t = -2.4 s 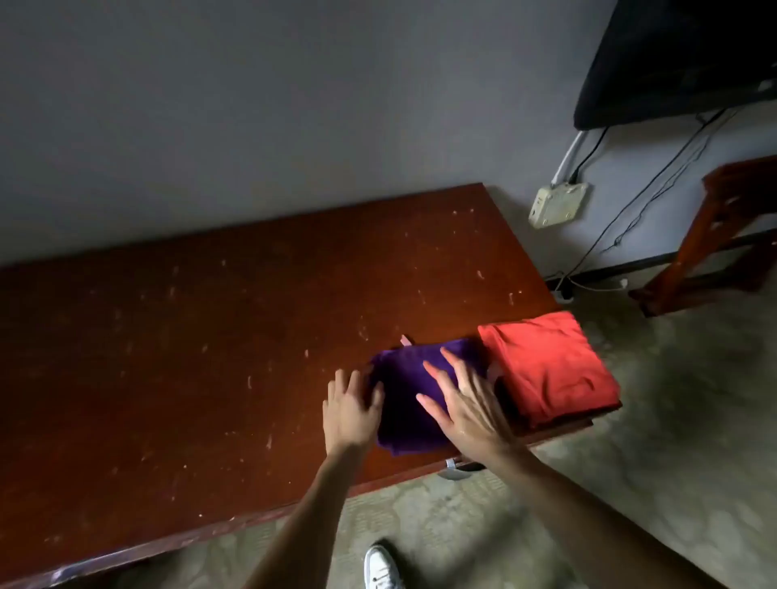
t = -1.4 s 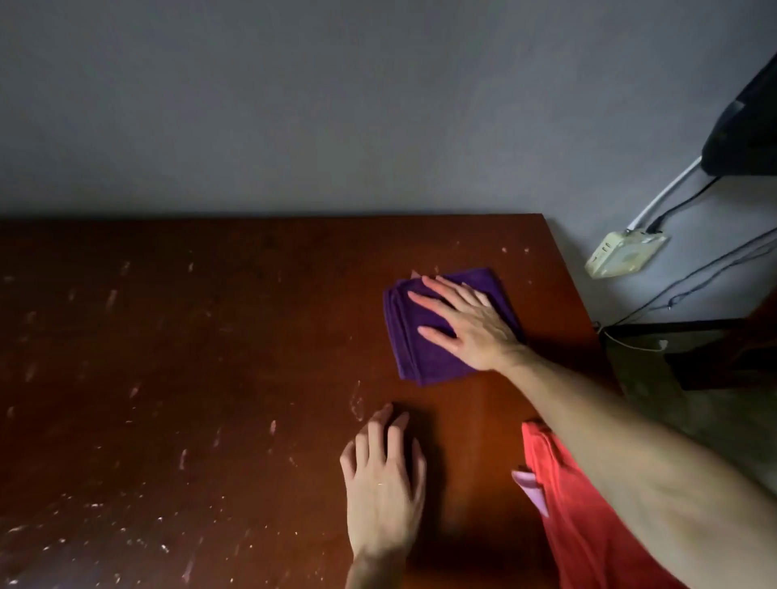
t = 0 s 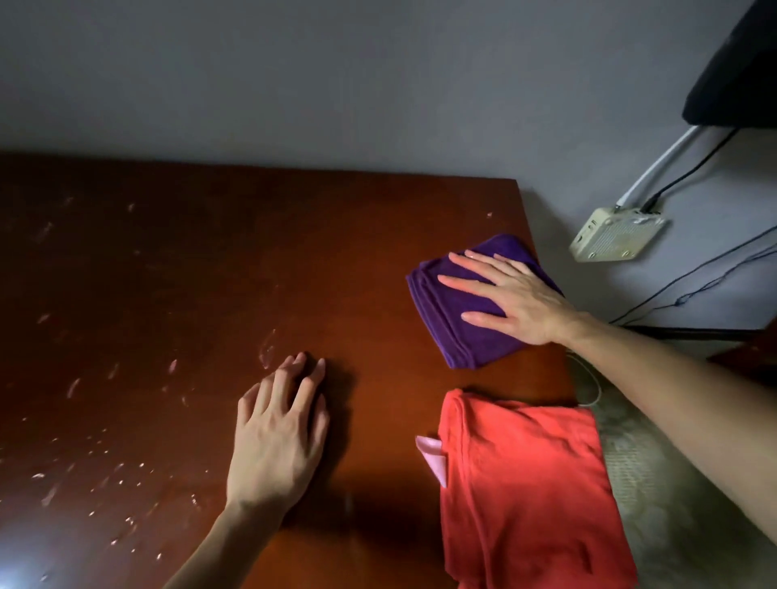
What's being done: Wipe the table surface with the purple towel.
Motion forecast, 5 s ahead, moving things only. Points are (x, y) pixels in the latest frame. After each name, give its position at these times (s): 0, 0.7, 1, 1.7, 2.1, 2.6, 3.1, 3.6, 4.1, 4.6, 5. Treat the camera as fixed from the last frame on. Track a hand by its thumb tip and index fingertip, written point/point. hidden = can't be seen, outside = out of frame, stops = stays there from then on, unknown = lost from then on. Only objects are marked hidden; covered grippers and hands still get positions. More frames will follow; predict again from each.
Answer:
folded purple towel: (483, 300) (472, 222) (419, 275) (293, 530) (298, 349) (318, 197) (285, 293) (155, 518) (176, 351) (193, 211) (202, 226)
left hand: (321, 405)/(316, 367) (320, 401)/(318, 364) (318, 398)/(315, 368) (127, 464)/(144, 424) (132, 450)/(152, 410) (146, 450)/(164, 406) (127, 450)/(153, 406) outside/(11, 429) outside/(18, 445) outside/(22, 437) outside/(19, 440)
right hand: (463, 315)/(443, 277) (433, 219)/(454, 192) (380, 276)/(398, 237) (240, 549)/(250, 463) (272, 366)/(256, 319) (282, 197)/(295, 169) (239, 296)/(263, 251) (91, 547)/(120, 457) (154, 375)/(134, 330) (162, 221)/(163, 191) (163, 232)/(176, 199)

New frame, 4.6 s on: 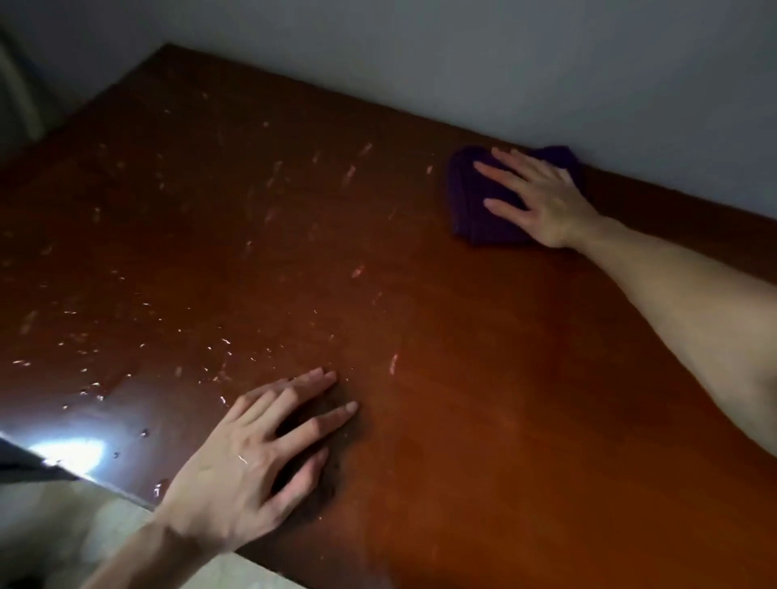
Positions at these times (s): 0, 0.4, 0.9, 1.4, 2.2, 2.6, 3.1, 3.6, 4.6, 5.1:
folded purple towel: (515, 196) (514, 214) (370, 468) (346, 401) (430, 151) (390, 229) (196, 458) (246, 323) (340, 144) (173, 331)
left hand: (324, 450)/(352, 402) (322, 447)/(350, 405) (273, 422)/(277, 394) (198, 395)/(223, 349) (199, 388)/(227, 346) (192, 393)/(220, 346) (73, 366)/(116, 336) (56, 354)/(101, 318) (67, 352)/(112, 322) outside/(31, 326)
right hand: (487, 199)/(479, 163) (476, 210)/(489, 175) (304, 464)/(344, 379) (316, 435)/(300, 363) (392, 150)/(411, 122) (335, 223)/(376, 187) (131, 466)/(182, 380) (214, 342)/(217, 282) (291, 130)/(333, 111) (107, 321)/(175, 271)

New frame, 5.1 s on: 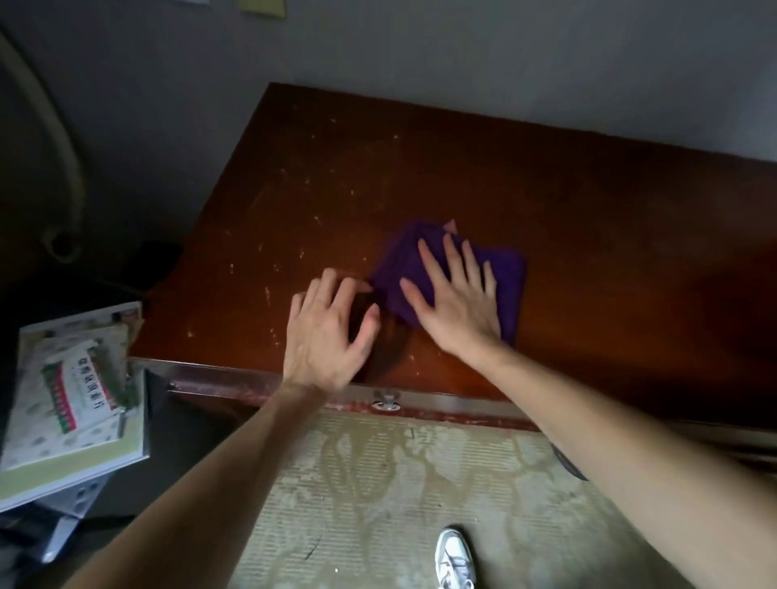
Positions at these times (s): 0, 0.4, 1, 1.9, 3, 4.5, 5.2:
folded purple towel: (450, 284) (426, 329) (398, 175) (389, 172) (312, 225) (231, 282) (224, 334)
left hand: (372, 305)/(363, 297) (299, 283)/(291, 262) (300, 293)/(302, 273) (284, 286)/(295, 272) (208, 276)/(224, 266) (97, 274)/(118, 292) (214, 298)/(216, 254)
right hand: (406, 285)/(422, 246) (387, 345)/(385, 290) (376, 182)/(362, 157) (350, 167)/(370, 141) (285, 239)/(278, 200) (180, 298)/(203, 247) (255, 296)/(285, 271)

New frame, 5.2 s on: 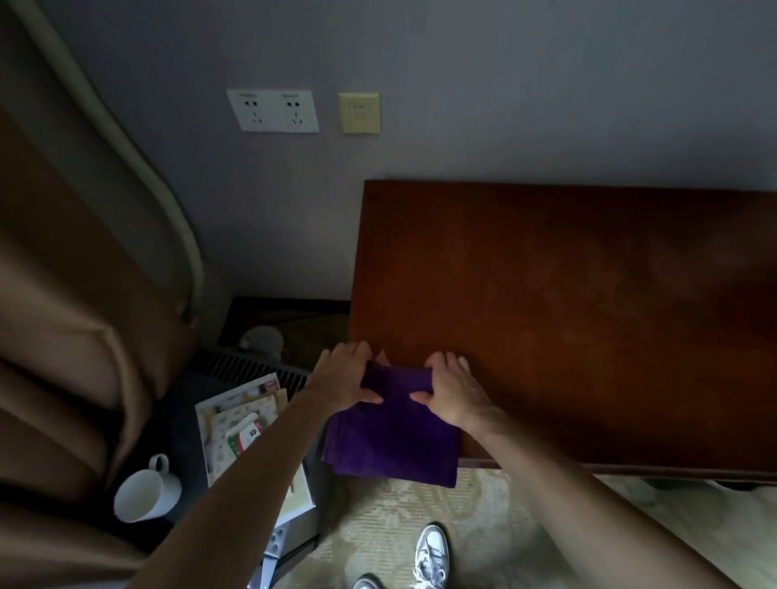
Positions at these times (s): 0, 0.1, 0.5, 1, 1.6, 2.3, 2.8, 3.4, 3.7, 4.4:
folded purple towel: (393, 424) (393, 425) (400, 342) (393, 385) (401, 427) (402, 232) (422, 209) (480, 398) (495, 359) (481, 204)
left hand: (382, 396)/(371, 356) (382, 398)/(373, 364) (372, 338)/(377, 307) (346, 422)/(350, 406) (317, 419)/(318, 409) (387, 329)/(386, 316) (398, 327)/(395, 310) (402, 336)/(400, 320) (423, 328)/(415, 310) (429, 332)/(423, 310)
right hand: (411, 392)/(424, 365) (411, 392)/(426, 370) (418, 329)/(430, 319) (399, 404)/(403, 385) (362, 442)/(352, 397) (378, 236)/(364, 217) (393, 207)/(395, 186) (443, 396)/(444, 350) (467, 370)/(449, 335) (454, 204)/(448, 185)

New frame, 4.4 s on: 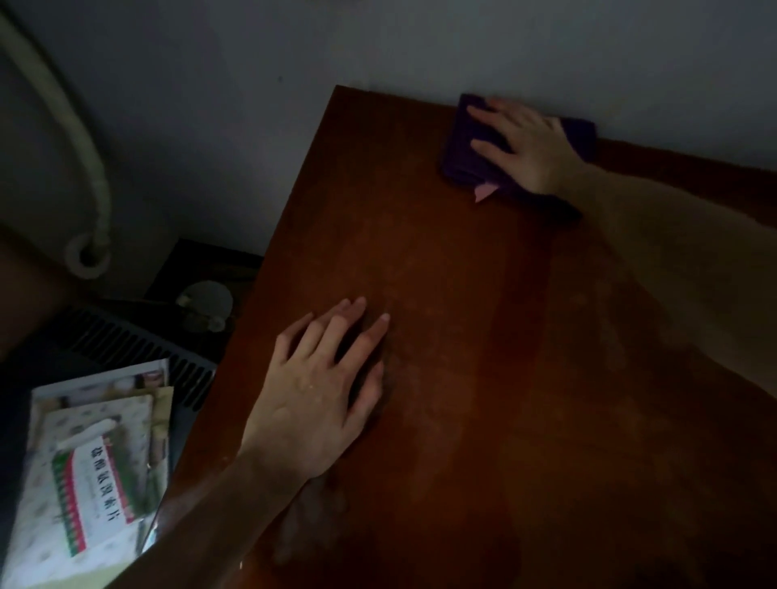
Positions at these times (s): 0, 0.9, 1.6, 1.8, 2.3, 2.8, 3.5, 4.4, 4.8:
folded purple towel: (518, 152) outside (591, 258) (594, 200) (620, 228) (706, 587) (727, 324) outside outside
left hand: (377, 365)/(379, 320) (401, 384)/(391, 347) (470, 413)/(478, 368) (471, 410)/(480, 363) (479, 416)/(484, 365) (483, 420)/(475, 368) (625, 453)/(600, 396) (637, 463)/(605, 396) (669, 475)/(615, 418)
right hand: (473, 143)/(469, 112) (497, 573)/(508, 472) (554, 256)/(535, 213) (558, 195)/(542, 160) (577, 205)/(591, 167) (636, 561)/(643, 464) (686, 326)/(661, 274) (741, 315)/(742, 268) outside

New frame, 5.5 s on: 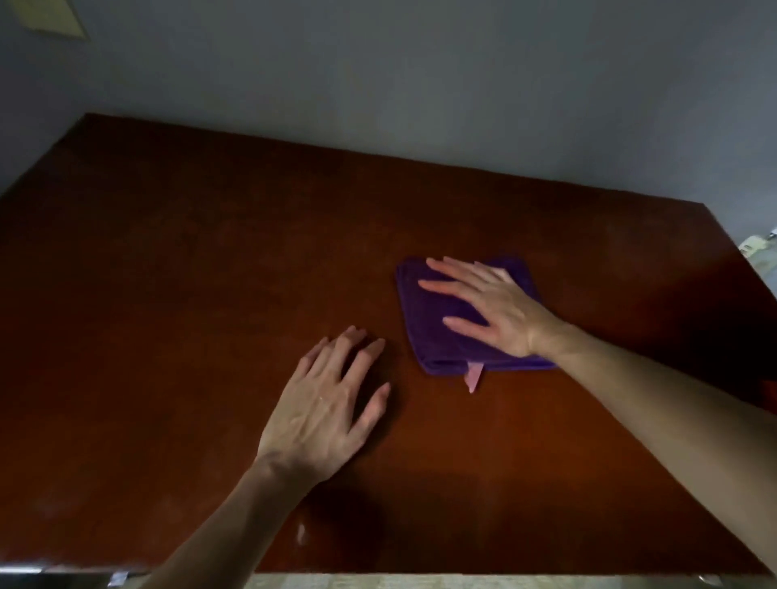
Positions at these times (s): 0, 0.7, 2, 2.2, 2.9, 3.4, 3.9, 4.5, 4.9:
folded purple towel: (471, 316) (482, 217) (581, 293) (576, 245) (649, 356) (689, 415) (664, 261) (701, 268) (768, 332)
left hand: (386, 385)/(380, 342) (392, 387)/(388, 342) (543, 418)/(522, 374) (547, 417)/(528, 375) (550, 424)/(529, 378) (601, 397)/(575, 373) (618, 396)/(605, 362) (625, 397)/(608, 361) (628, 400)/(606, 363)
right hand: (445, 319)/(425, 281) (452, 202)/(459, 180) (560, 298)/(537, 263) (555, 245)/(536, 217) (624, 342)/(630, 306) (661, 408)/(644, 358) (647, 254)/(629, 227) (684, 250)/(684, 229) (753, 325)/(735, 289)

